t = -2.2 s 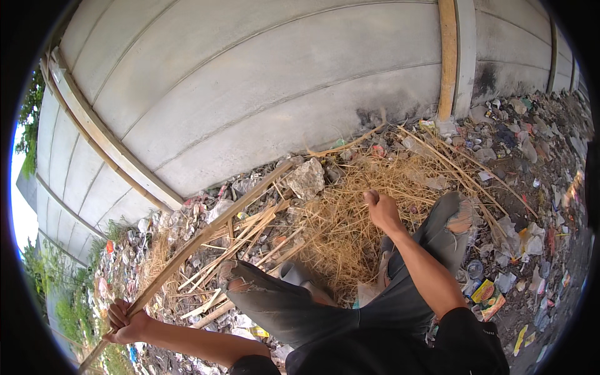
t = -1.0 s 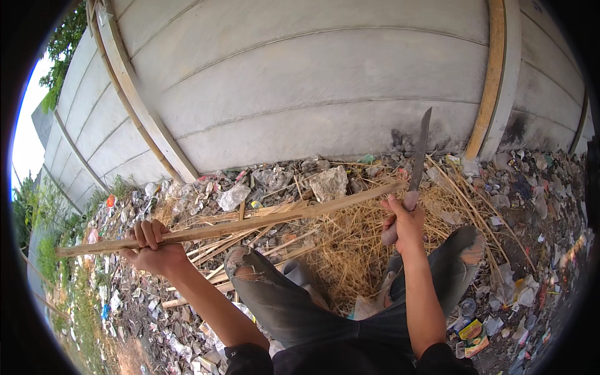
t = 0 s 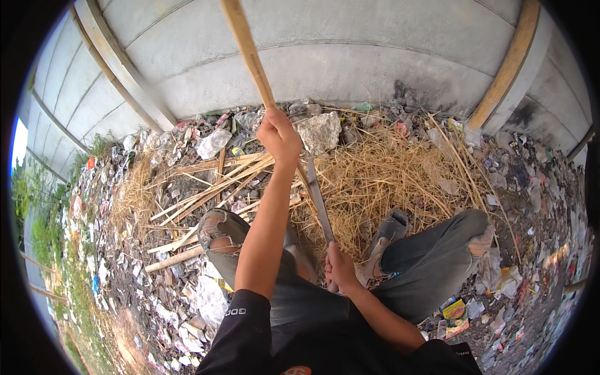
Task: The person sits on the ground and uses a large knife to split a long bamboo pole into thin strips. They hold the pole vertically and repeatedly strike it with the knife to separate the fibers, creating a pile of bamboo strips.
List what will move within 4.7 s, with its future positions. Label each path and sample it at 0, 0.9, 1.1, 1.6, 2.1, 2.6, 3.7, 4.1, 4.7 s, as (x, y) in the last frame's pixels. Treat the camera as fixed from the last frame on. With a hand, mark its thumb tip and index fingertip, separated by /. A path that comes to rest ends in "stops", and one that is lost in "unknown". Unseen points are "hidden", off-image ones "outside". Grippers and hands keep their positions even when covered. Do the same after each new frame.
long split bamboo strip: (270, 105) (260, 104) (263, 105) (262, 107) (250, 111) (182, 127) (142, 171) (238, 115) (261, 100)
large machete knife: (323, 217) (437, 130) (331, 223) (328, 236) (331, 238) (332, 225) (369, 139) (370, 145) (368, 167)
left hand: (269, 107)/(287, 122) (255, 109)/(278, 124) (255, 113)/(277, 128) (251, 110)/(272, 121) (237, 110)/(260, 121) (112, 129)/(160, 118) (39, 198)/(76, 171) (218, 124)/(260, 134) (176, 0)/(225, 22)
right hand: (335, 241)/(331, 258) (403, 206)/(381, 220) (338, 242)/(335, 260) (332, 250)/(331, 258) (330, 252)/(332, 265) (342, 242)/(335, 265) (342, 199)/(353, 216) (345, 217)/(358, 231) (360, 223)/(369, 242)

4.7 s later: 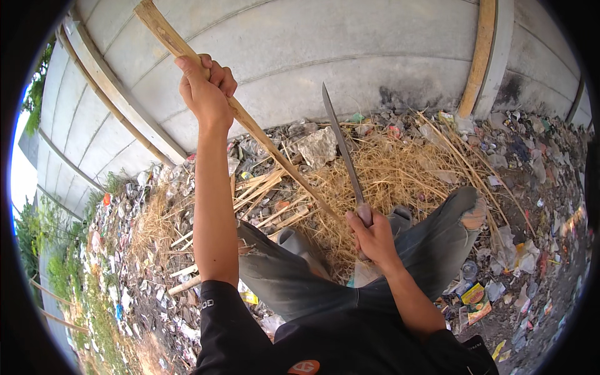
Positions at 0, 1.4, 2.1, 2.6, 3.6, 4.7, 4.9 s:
long split bamboo strip: (248, 122) (255, 132) (245, 139) (207, 130) (246, 139) (253, 125) (267, 111)
large machete knife: (349, 164) (345, 201) (358, 146) (341, 197) (399, 96) (373, 194) (459, 101)
left hand: (178, 59)/(214, 70) (202, 78)/(229, 92) (183, 94)/(212, 107) (60, 90)/(88, 83) (188, 102)/(225, 111) (200, 66)/(229, 85) (210, 49)/(240, 70)
right hand: (350, 213)/(362, 229) (353, 230)/(349, 251) (359, 204)/(350, 223) (340, 231)/(342, 245) (415, 136)/(391, 168) (386, 225)/(375, 248) (468, 156)/(430, 178)

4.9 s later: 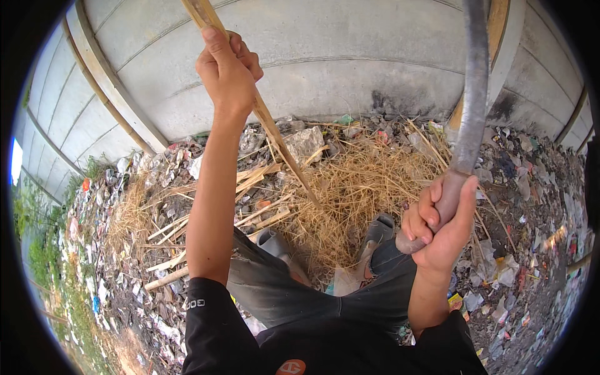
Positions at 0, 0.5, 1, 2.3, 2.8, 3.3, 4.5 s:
long split bamboo strip: (261, 111) (272, 115) (277, 116) (237, 135) (251, 131) (266, 129) (248, 133)
large machete knife: (472, 127) (353, 192) (331, 238) (341, 222) (338, 212) (368, 123) (361, 153)
left hand: (203, 32)/(234, 60) (242, 50)/(266, 73) (252, 46)/(273, 71) (184, 86)/(211, 102) (216, 74)/(228, 92) (247, 60)/(246, 80) (219, 79)/(227, 97)
right hand: (472, 183)/(430, 201) (365, 216)/(357, 238) (337, 239)/(335, 258) (339, 236)/(333, 253) (342, 236)/(339, 255) (372, 158)/(359, 184) (331, 224)/(327, 230)

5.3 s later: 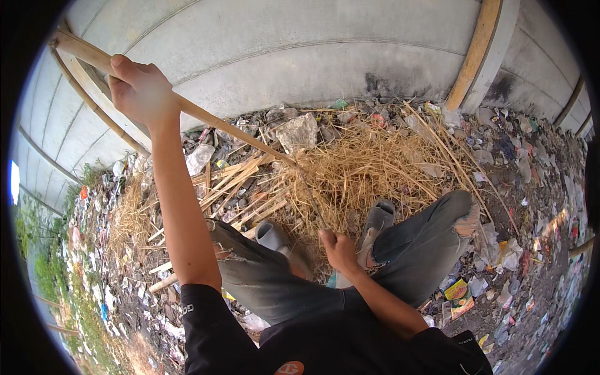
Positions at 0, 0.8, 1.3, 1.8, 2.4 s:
long split bamboo strip: (192, 110) (170, 104) (163, 120) (196, 144) (217, 160)
large machete knife: (315, 209) (231, 150) (280, 153) (372, 146) (474, 226)
right hand: (320, 232)/(329, 247) (281, 230)/(292, 230) (306, 203)/(313, 208) (374, 167)/(368, 188) (469, 232)/(469, 241)

